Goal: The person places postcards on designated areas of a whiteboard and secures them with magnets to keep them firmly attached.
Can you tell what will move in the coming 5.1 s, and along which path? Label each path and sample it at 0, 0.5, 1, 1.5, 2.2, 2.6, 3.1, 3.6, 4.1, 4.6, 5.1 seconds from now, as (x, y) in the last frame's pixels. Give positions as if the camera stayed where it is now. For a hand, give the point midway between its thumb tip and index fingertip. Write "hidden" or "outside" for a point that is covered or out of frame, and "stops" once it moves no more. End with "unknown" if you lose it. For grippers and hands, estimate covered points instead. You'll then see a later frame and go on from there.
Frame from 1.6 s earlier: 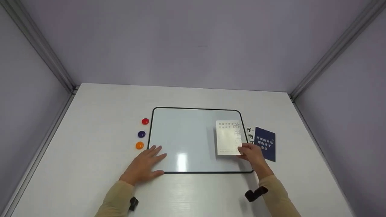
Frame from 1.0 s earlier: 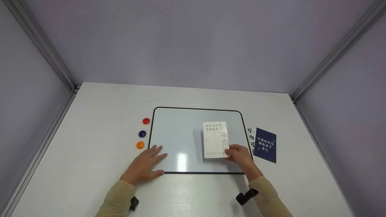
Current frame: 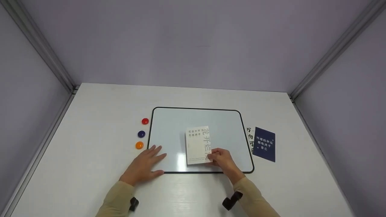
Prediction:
cream postcard with gray Chinese writing: (198, 145) (191, 148) (188, 147) (183, 149) (181, 149) (179, 150) stops
right hand: (208, 154) (201, 156) (197, 155) (193, 157) (192, 158) (189, 159) (189, 160) (188, 159) (190, 161) (188, 164) (182, 164)

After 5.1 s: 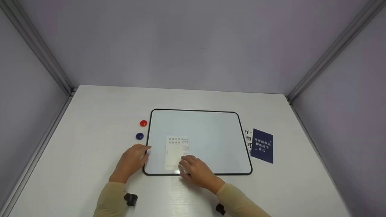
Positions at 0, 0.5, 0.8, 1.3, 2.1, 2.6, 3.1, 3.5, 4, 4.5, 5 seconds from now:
cream postcard with gray Chinese writing: (177, 153) (177, 153) (177, 153) (176, 153) (171, 153) stops
left hand: (151, 150) (144, 150) (142, 149) (139, 148) (137, 147) (138, 148) (138, 147) (139, 147) (139, 147) (140, 146) (144, 143)
right hand: (180, 166) (177, 169) (178, 171) (177, 172) (170, 172) (168, 172) stops

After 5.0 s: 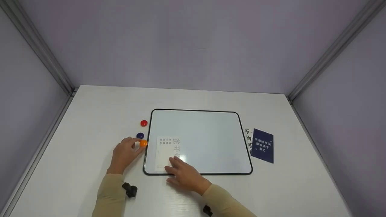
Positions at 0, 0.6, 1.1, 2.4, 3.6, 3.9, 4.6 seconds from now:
round orange magnet: (144, 143) (150, 140) (158, 137) (166, 134) stops
left hand: (145, 143) (151, 140) (159, 137) (167, 133) (169, 134) (168, 134) (164, 135)

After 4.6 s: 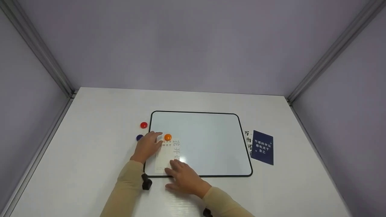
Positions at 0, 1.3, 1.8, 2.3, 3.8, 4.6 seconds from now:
left hand: (164, 137) (160, 152) (159, 158) (163, 165) (164, 166) unknown
right hand: (167, 176) (171, 176) (175, 174) (181, 175) (197, 168) (207, 163)

